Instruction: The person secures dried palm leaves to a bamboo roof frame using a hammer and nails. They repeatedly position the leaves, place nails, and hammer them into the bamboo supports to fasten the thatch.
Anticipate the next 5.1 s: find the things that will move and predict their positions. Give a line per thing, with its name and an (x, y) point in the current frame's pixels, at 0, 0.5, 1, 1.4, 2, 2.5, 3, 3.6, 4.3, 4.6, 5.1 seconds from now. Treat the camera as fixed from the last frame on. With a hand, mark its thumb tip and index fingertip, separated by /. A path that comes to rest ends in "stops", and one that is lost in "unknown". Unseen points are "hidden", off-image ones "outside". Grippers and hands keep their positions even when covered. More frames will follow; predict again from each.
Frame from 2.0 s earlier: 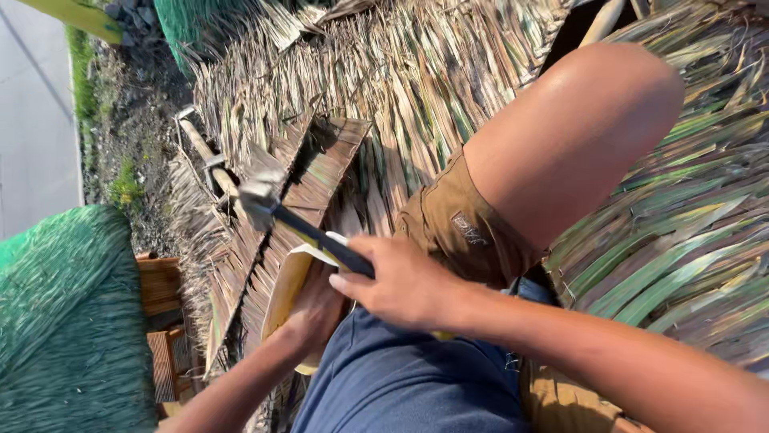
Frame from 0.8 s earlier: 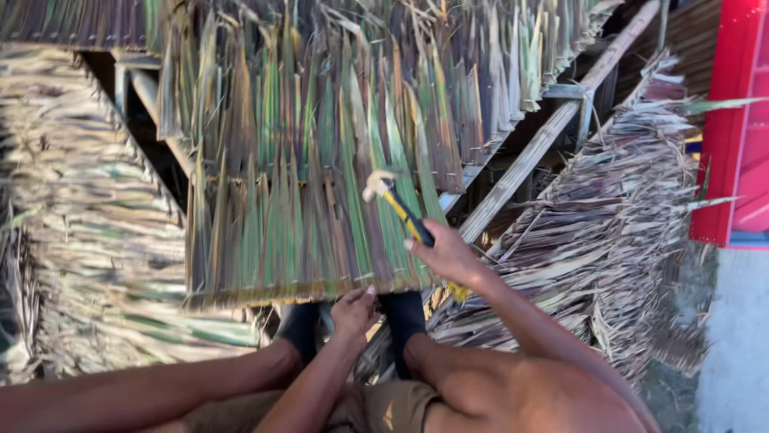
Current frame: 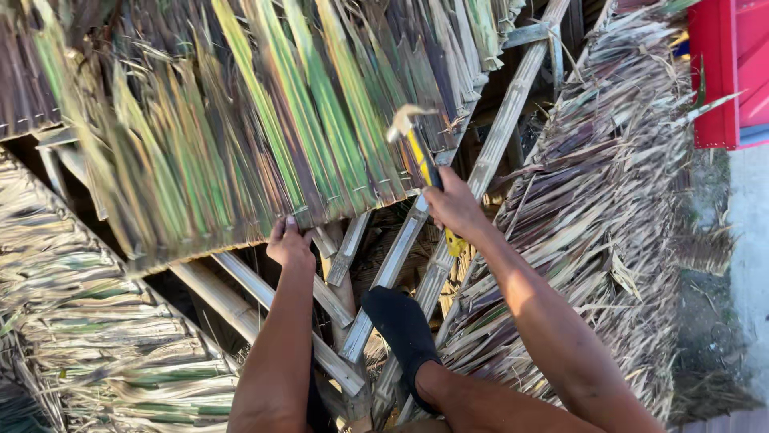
claw hammer with yellow and black handle: (427, 172) (433, 229) (441, 227) (444, 223) (437, 223) (437, 226) (440, 222) (436, 222) (549, 225) (449, 214) (434, 240)
green and brown palm leaf thatch panel: (264, 150) (290, 153) (284, 155) stops
left hand: (290, 217)/(287, 214) (309, 221)/(304, 220) (318, 225)/(317, 222) (404, 196)/(402, 190) (408, 203)/(409, 198) (381, 202)/(379, 197) (388, 199)/(389, 200) (393, 193)/(399, 220) (393, 193)/(409, 228) (391, 198)/(407, 214) (365, 205)/(361, 208)
right hand: (422, 190)/(426, 184) (431, 233)/(437, 234) (438, 236)/(447, 235) (446, 244)/(451, 246) (437, 245)/(449, 246) (438, 247)/(449, 255) (441, 242)/(452, 252) (440, 241)/(450, 254) (479, 249)/(474, 239) (448, 250)/(448, 254) (448, 261)/(456, 275)

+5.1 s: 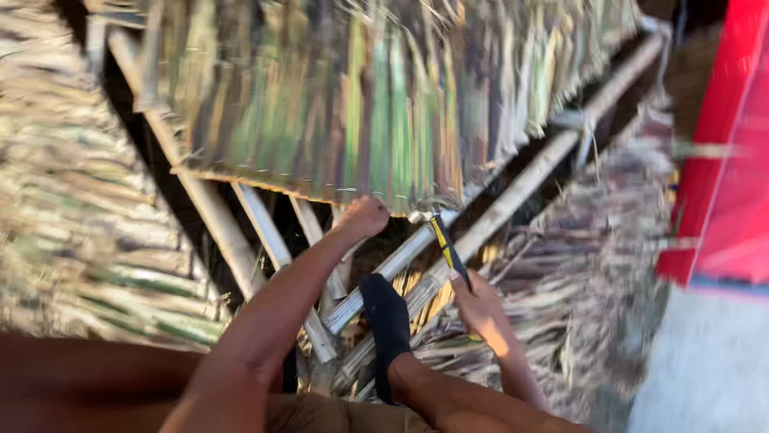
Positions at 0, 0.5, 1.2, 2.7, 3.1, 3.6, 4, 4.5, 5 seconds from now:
claw hammer with yellow and black handle: (449, 255) outside outside (359, 222) (355, 219) (357, 226) (363, 230) (367, 219) (384, 224)
left hand: (389, 207)/(381, 210) outside outside (332, 204)/(332, 203) (330, 202)/(334, 201) (320, 195)/(318, 189) (320, 190)/(314, 193) (322, 191)/(314, 206) (322, 191)/(311, 204)
right hand: (457, 277)/(459, 293) outside outside (352, 243)/(361, 255) (350, 240)/(361, 253) (352, 244)/(358, 258) (355, 248)/(361, 265) (354, 247)/(359, 258) (359, 236)/(364, 240)

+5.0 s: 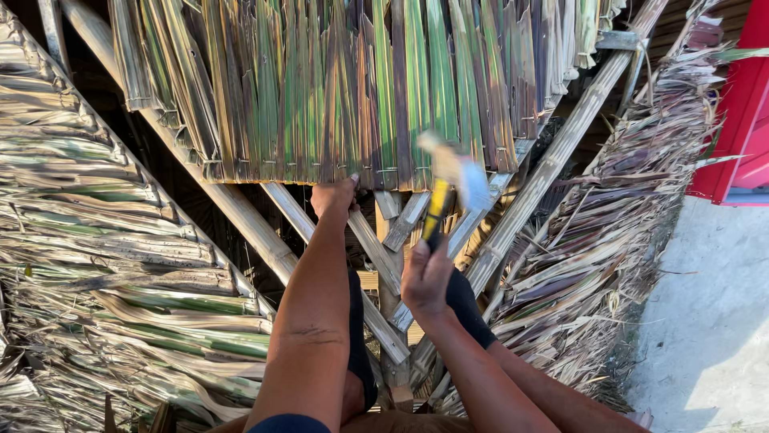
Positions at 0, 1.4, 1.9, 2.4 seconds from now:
claw hammer with yellow and black handle: (440, 207) (385, 249) outside outside
left hand: (353, 177)/(345, 194) (115, 131)/(101, 111) outside outside
right hand: (414, 228)/(419, 230) (421, 298)/(426, 322) outside outside

